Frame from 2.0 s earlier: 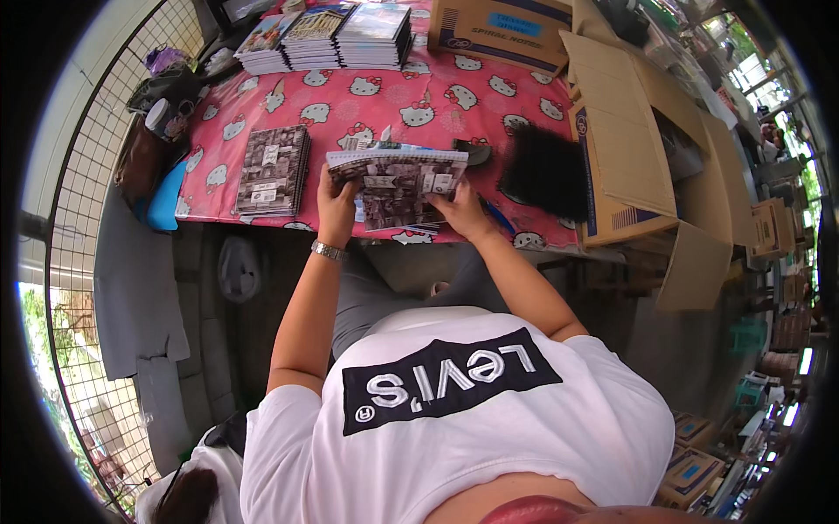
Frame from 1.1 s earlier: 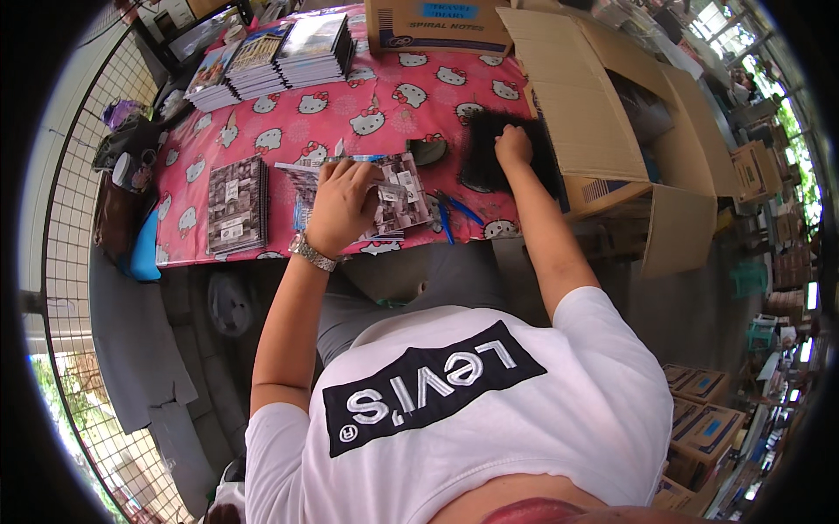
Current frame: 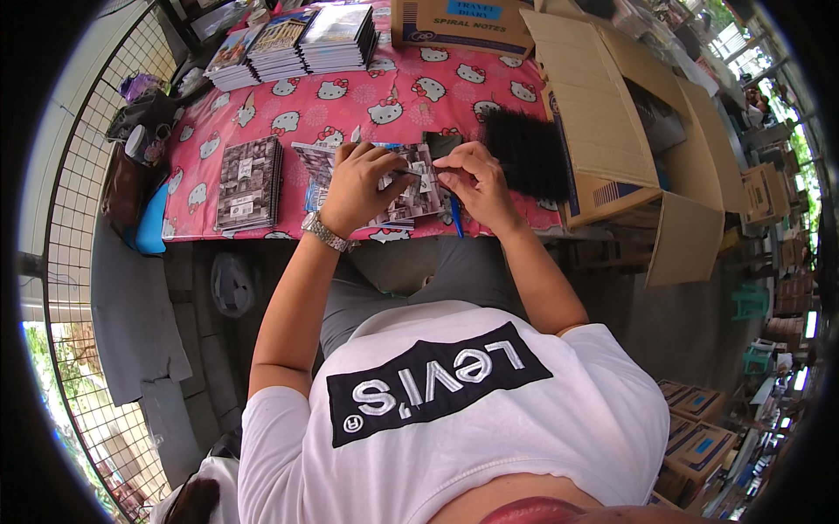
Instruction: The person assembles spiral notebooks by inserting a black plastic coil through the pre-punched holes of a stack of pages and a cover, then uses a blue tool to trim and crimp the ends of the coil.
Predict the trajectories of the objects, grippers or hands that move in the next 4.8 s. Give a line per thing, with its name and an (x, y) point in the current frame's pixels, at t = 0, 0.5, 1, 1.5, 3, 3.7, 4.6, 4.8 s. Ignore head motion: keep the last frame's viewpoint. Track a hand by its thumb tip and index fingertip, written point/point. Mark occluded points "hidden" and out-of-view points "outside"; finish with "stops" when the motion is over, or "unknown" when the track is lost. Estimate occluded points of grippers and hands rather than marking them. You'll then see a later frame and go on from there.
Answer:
gray photo-collage notebook: (343, 165) (345, 165) (346, 163) (345, 169) (374, 170) (378, 177) stops
olive-green grip pad: (442, 143) (442, 143) (442, 143) (439, 144) (423, 156) (383, 150) (383, 139) (375, 145)
black plastic spiral coil: (443, 168) (446, 172) (444, 175) (426, 193) (456, 199) (434, 177) (411, 185) (401, 178)
left hand: (407, 181)/(403, 167) (409, 178)/(421, 158) (401, 182)/(414, 169) (387, 191)/(387, 170) (378, 178)/(370, 157) (353, 171)/(351, 151) stops
right hand: (442, 172)/(439, 161) (447, 179)/(440, 165) (431, 176)/(423, 160) (433, 158)/(439, 148) (448, 159)/(427, 154) (408, 159)/(394, 154) (412, 136)/(387, 133) (387, 149)/(371, 144)

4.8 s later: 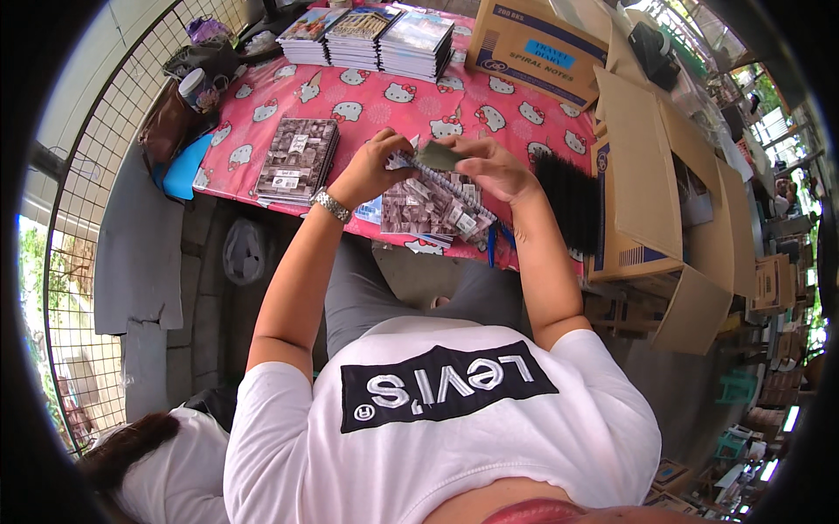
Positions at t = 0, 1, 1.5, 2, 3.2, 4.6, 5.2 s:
gray photo-collage notebook: (438, 193) (432, 161) (435, 156) (436, 157) (296, 155) stops
gray photo-collage notebook: (414, 212) (414, 212) (414, 212) (414, 212) (414, 212) (425, 164) (417, 157)
blue-handled pliers: (498, 237) (488, 217) (412, 212) (403, 208) (498, 232) stops
olive-green grip pad: (440, 157) (494, 164) stops
black plastic spiral coil: (456, 195) (428, 139) (430, 138) (430, 141) (320, 161) hidden hidden
black plastic spiral coil: hidden hidden hidden hidden hidden (548, 172) (514, 176)
left hand: (414, 175)/(410, 153) (394, 163)/(384, 155) (388, 177)/(382, 169) (382, 181)/(383, 166) (270, 166)/(264, 157) (442, 174)/(462, 163) (463, 182)/(464, 169)
right hand: (452, 165)/(437, 155) (479, 226)/(495, 196) (424, 232)/(425, 190) (412, 223)/(410, 182) (551, 179)/(563, 174) (535, 169)/(540, 161) (507, 179)/(505, 163)

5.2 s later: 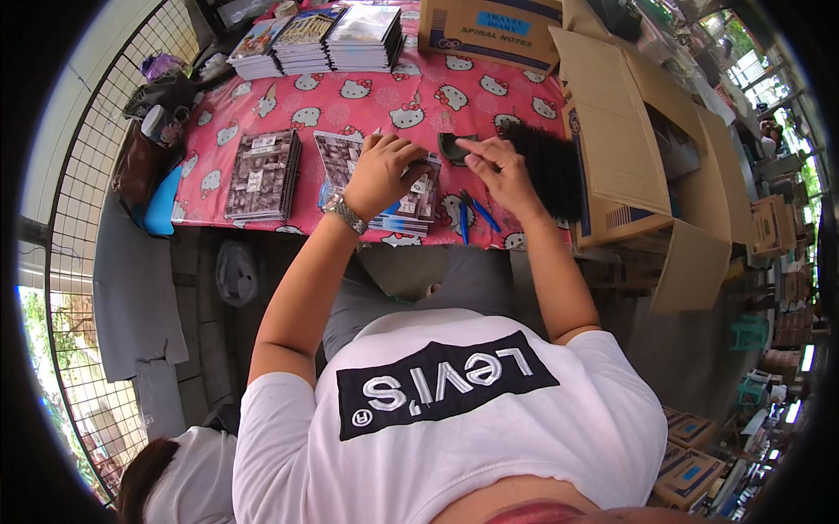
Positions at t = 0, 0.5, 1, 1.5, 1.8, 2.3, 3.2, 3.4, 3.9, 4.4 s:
gray photo-collage notebook: (357, 157) (348, 159) (351, 159) (350, 161) (355, 159) (354, 161) (384, 164) (385, 170) (388, 175) (392, 189)
olive-green grip pad: (455, 147) (455, 147) (455, 147) (455, 147) (455, 147) (455, 147) (463, 168) (453, 173) (439, 166) (433, 151)
black plastic spiral coil: (477, 155) (461, 166) (460, 171) (453, 177) (454, 174) (447, 172) (475, 202) (468, 202) (476, 211) (447, 193)
left hand: (425, 169)/(423, 156) (421, 170)/(420, 159) (416, 172)/(432, 153) (422, 184)/(429, 164) (421, 180)/(426, 159) (418, 179)/(423, 163) (420, 192)/(416, 168) (418, 195)/(412, 168) (418, 196)/(407, 165) (386, 181)/(379, 148)
right hand: (470, 159)/(465, 143) (455, 170)/(447, 161) (448, 171)/(444, 156) (451, 186)/(449, 161) (441, 180)/(442, 167) (432, 181)/(430, 162) (487, 167)/(446, 162) (457, 173)/(431, 165) (452, 170)/(424, 162) (439, 148)/(411, 143)

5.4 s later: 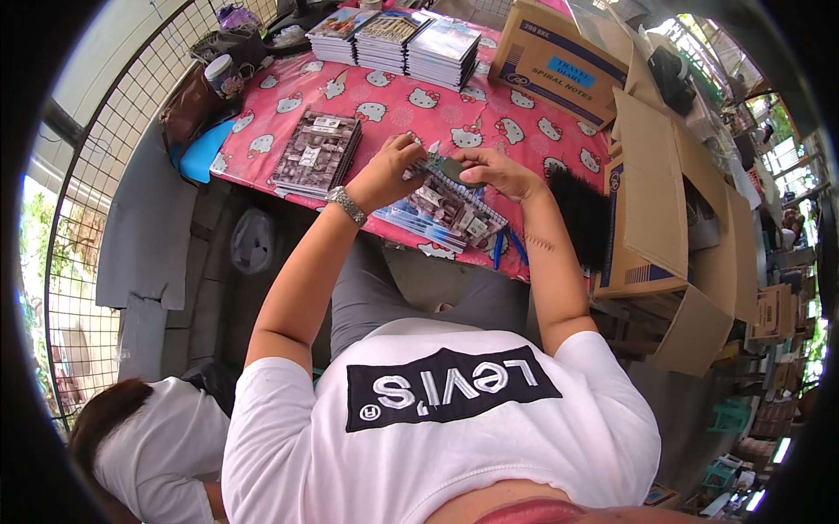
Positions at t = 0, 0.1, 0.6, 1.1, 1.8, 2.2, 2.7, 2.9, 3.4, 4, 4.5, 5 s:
gray photo-collage notebook: (452, 204) (454, 203) (449, 204) (452, 204) (452, 169) (458, 165) (455, 163) (453, 163) (450, 162) (308, 133) (324, 148) (324, 149)
blue waterfall-cover notebook: (419, 212) (419, 212) (419, 212) (419, 212) (419, 212) (419, 212) (419, 212) (419, 212) (419, 212) (419, 212) (419, 212) (433, 170)
blue-handled pliers: (506, 242) (506, 242) (506, 242) (506, 242) (502, 242) (428, 200) (427, 208) (424, 199) (422, 213) (491, 232) (497, 248) (497, 248)
olive-green grip pad: (451, 169) (473, 165) (443, 164) (437, 154) (513, 180) stops
black plastic spiral coil: (488, 207) (491, 205) (474, 199) (470, 196) (454, 146) (458, 146) (454, 144) (450, 143) (448, 143) (383, 150) (348, 156) (349, 158)
left hand: (423, 177)/(426, 158) (422, 177)/(422, 159) (423, 179)/(421, 159) (421, 179)/(417, 158) (408, 166)/(408, 155) (405, 175)/(408, 158) (405, 175)/(408, 159) (400, 174)/(403, 159) (398, 176)/(402, 162) (355, 102)/(363, 91) (313, 158)/(310, 137) (313, 161)/(307, 135)
right hand: (481, 171)/(453, 162) (466, 169)/(445, 160) (470, 166)/(437, 156) (449, 155)/(429, 150) (493, 248)/(512, 229) (426, 210)/(429, 175) (430, 204)/(425, 186) (421, 207)/(429, 179) (423, 199)/(416, 188) (489, 238)/(502, 222) (500, 181)/(506, 172) (478, 175)/(486, 168)

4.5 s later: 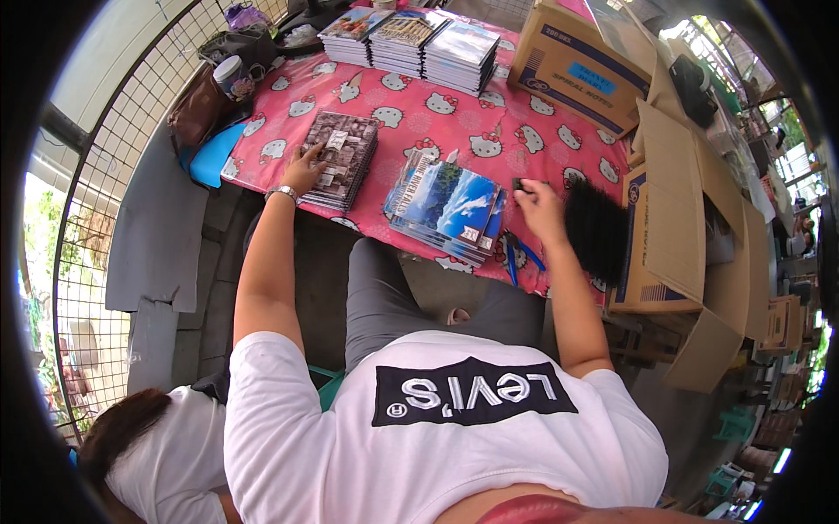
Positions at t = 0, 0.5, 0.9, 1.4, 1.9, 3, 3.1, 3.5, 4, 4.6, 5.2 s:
gray photo-collage notebook: (336, 155) (335, 157) (331, 162) (331, 162) (331, 162) (326, 156) (315, 152) (298, 145) stops
blue waterfall-cover notebook: (452, 202) (457, 197) (457, 197) (454, 199) (442, 202) (503, 195) (505, 191) (462, 194) (473, 204) (450, 200) (448, 199)
stack of gray spiral notebooks: (340, 164) (340, 164) (340, 164) (340, 164) (340, 164) (328, 164) (318, 159) (302, 152) stops
left hand: (324, 164)/(320, 142) (325, 168)/(317, 142) (420, 186)/(417, 171) (416, 184)/(415, 175) (477, 197)/(488, 185) (375, 167)/(370, 164) (365, 167)/(362, 165) (376, 159)/(382, 131) (450, 183)/(439, 144) (479, 216)/(490, 207) (488, 217)/(490, 209)
right hand: (517, 192)/(524, 182) (494, 185)/(503, 177) (487, 190)/(501, 182) (482, 200)/(493, 184) (497, 210)/(502, 195) (542, 214)/(543, 209) (543, 212)/(544, 207) (501, 207)/(504, 202) (475, 208)/(491, 195) (591, 209)/(598, 204) (524, 226)/(527, 215)

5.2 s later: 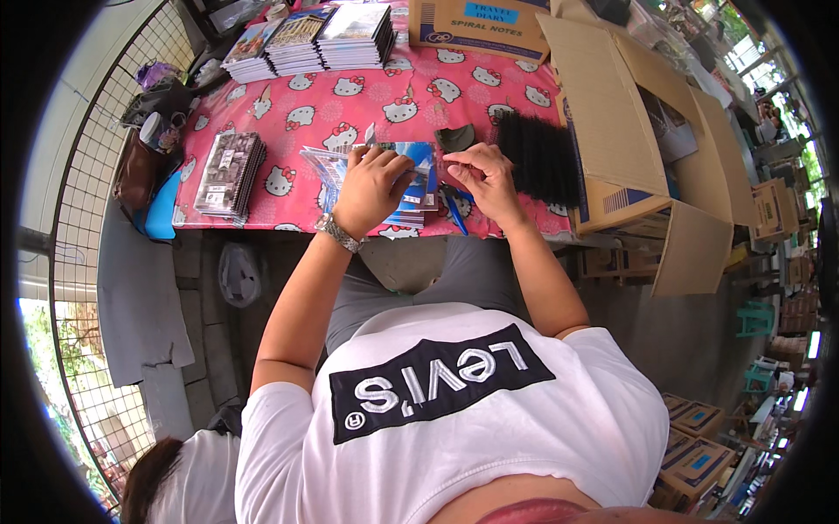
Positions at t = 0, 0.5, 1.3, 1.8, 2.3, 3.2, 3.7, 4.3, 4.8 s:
blue waterfall-cover notebook: (357, 170) (353, 177) (362, 178) (365, 172) (379, 174) (385, 177) (388, 177) (388, 177) (395, 182)
olive-green grip pad: (455, 138) (455, 138) (455, 138) (449, 139) (445, 170) (431, 170) (404, 157) (390, 156) (381, 148)
black plastic spiral coil: (461, 166) (450, 163) (451, 173) (451, 196) (466, 202) (459, 208) (450, 191) (439, 191) (422, 183)
left hand: (409, 175)/(408, 167) (407, 176)/(405, 166) (413, 187)/(421, 165) (418, 188)/(419, 177) (418, 196)/(400, 175) (409, 194)/(400, 171) (389, 180)/(374, 155) (385, 181)/(370, 157) (364, 175)/(353, 157)
right hand: (447, 172)/(447, 161) (445, 161)/(437, 155) (439, 178)/(437, 157) (448, 146)/(455, 131) (464, 179)/(434, 165) (460, 182)/(419, 163) (424, 165)/(398, 148) (407, 163)/(385, 150) (401, 151)/(373, 141)

